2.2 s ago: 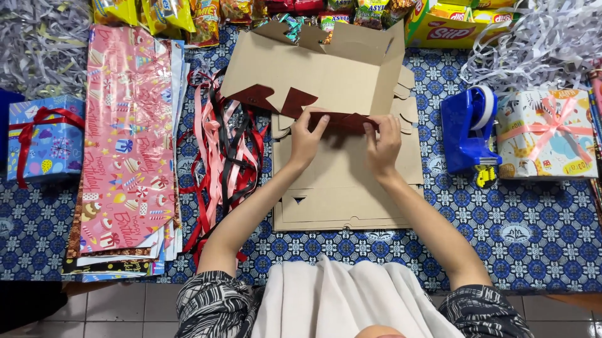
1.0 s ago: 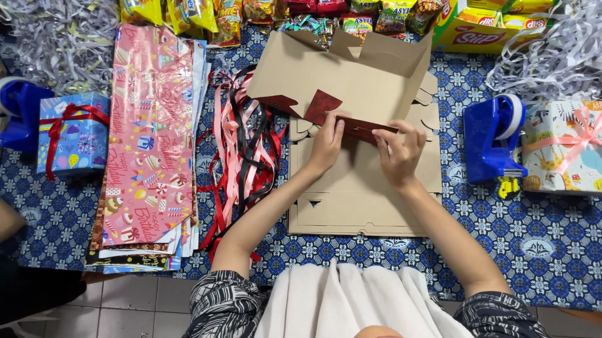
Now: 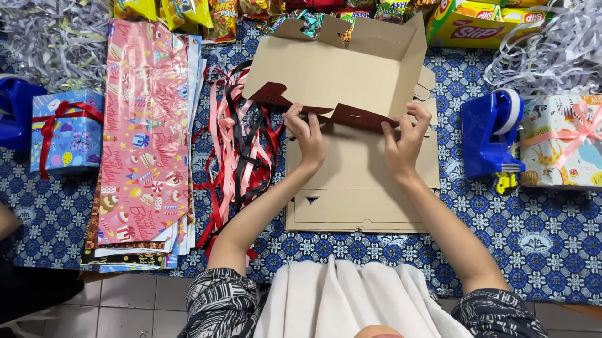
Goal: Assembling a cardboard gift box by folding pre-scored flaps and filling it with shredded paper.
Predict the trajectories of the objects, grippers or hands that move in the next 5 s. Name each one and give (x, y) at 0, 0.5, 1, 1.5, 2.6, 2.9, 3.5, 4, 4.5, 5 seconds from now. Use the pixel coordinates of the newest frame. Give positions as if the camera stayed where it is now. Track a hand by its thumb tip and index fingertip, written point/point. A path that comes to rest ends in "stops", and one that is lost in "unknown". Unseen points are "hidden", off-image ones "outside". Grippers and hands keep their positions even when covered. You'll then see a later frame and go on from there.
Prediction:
brown cardboard gift box with dark red exterior: (350, 77) (347, 80) (347, 85) (356, 74) (360, 77) (373, 89) (359, 88) (363, 86) (369, 76) (377, 79)
left hand: (313, 115)/(306, 112) (341, 124)/(334, 128) (337, 120)/(330, 122) (346, 122)/(356, 110) (323, 120)/(336, 121) (323, 121)/(342, 110) (312, 109)/(299, 90) (374, 179)/(388, 153) (352, 129)/(353, 113) (356, 133)/(357, 129)
right hand: (384, 120)/(393, 123) (377, 125)/(384, 125) (372, 129)/(376, 129) (372, 128)/(379, 129) (437, 120)/(454, 102) (440, 120)/(454, 102) (392, 120)/(388, 109) (400, 124)/(402, 97) (410, 120)/(406, 119) (384, 121)/(387, 120)

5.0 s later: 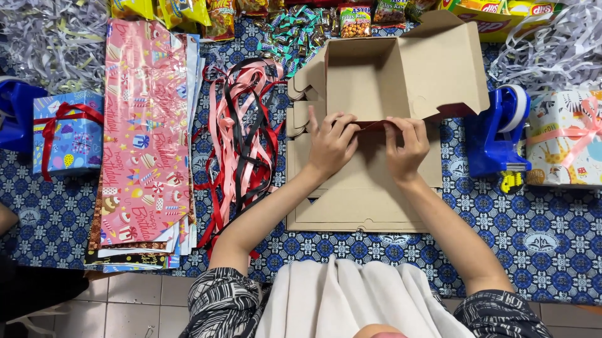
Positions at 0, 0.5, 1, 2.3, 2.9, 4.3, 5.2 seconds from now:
brown cardboard gift box with dark red exterior: (378, 77) (384, 79) (379, 78) (391, 80) (384, 78) (375, 79) (363, 118)
left hand: (357, 132)/(358, 128) (363, 142)/(363, 139) (360, 137)/(356, 130) (364, 120)/(358, 122) (363, 121)/(356, 124) (357, 129)/(359, 123) (326, 116)/(330, 72)
right hand: (385, 120)/(389, 119) (387, 121)/(390, 119) (378, 124)/(383, 124) (388, 128)/(399, 127) (386, 123)/(383, 123) (376, 126)/(376, 121) (404, 129)/(409, 89)

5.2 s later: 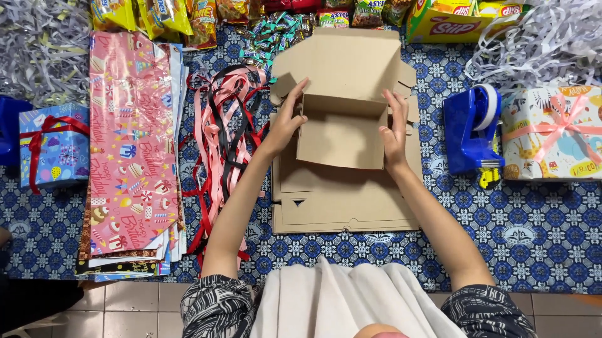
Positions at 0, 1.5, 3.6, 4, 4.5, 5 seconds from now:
bunch of white shredded paper: hidden hidden outside (324, 58) (325, 65) (393, 73)
left hand: (306, 119)/(308, 77) (303, 116)/(293, 87) (307, 74)/(320, 49) (341, 71)/(342, 45) (336, 64)/(315, 27) (375, 108)/(392, 80)
right hand: (382, 130)/(385, 91) (437, 55)/(436, 47) (416, 9)/outside (364, 14)/outside (343, 114)/(356, 63) (376, 101)/(374, 102)

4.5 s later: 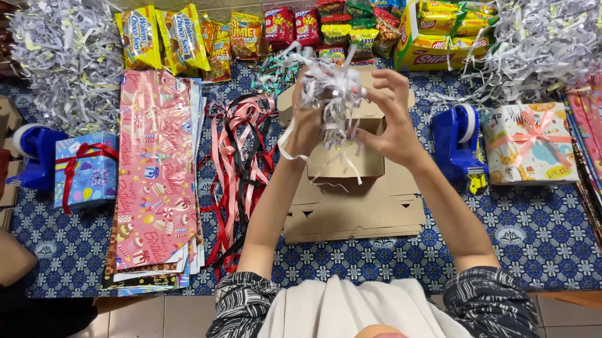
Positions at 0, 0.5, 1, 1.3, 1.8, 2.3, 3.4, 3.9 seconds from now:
bunch of white shredded paper: (329, 96) (383, 100) (404, 90) (384, 98) (361, 108) (350, 120) (364, 125) (338, 150)
left hand: (338, 95)/(320, 68) (370, 129)/(382, 106) (367, 154)/(397, 154) (370, 159)/(396, 156) (369, 162)/(385, 143) (359, 151)/(334, 103) (352, 159)/(350, 138) (315, 144)/(322, 126)
right hand: (345, 133)/(354, 94) (371, 123)/(369, 124) (392, 92)/(377, 87) (378, 112)/(365, 102) (347, 142)/(342, 125) (346, 131)/(344, 116) (359, 127)/(368, 115) (348, 142)/(348, 112)

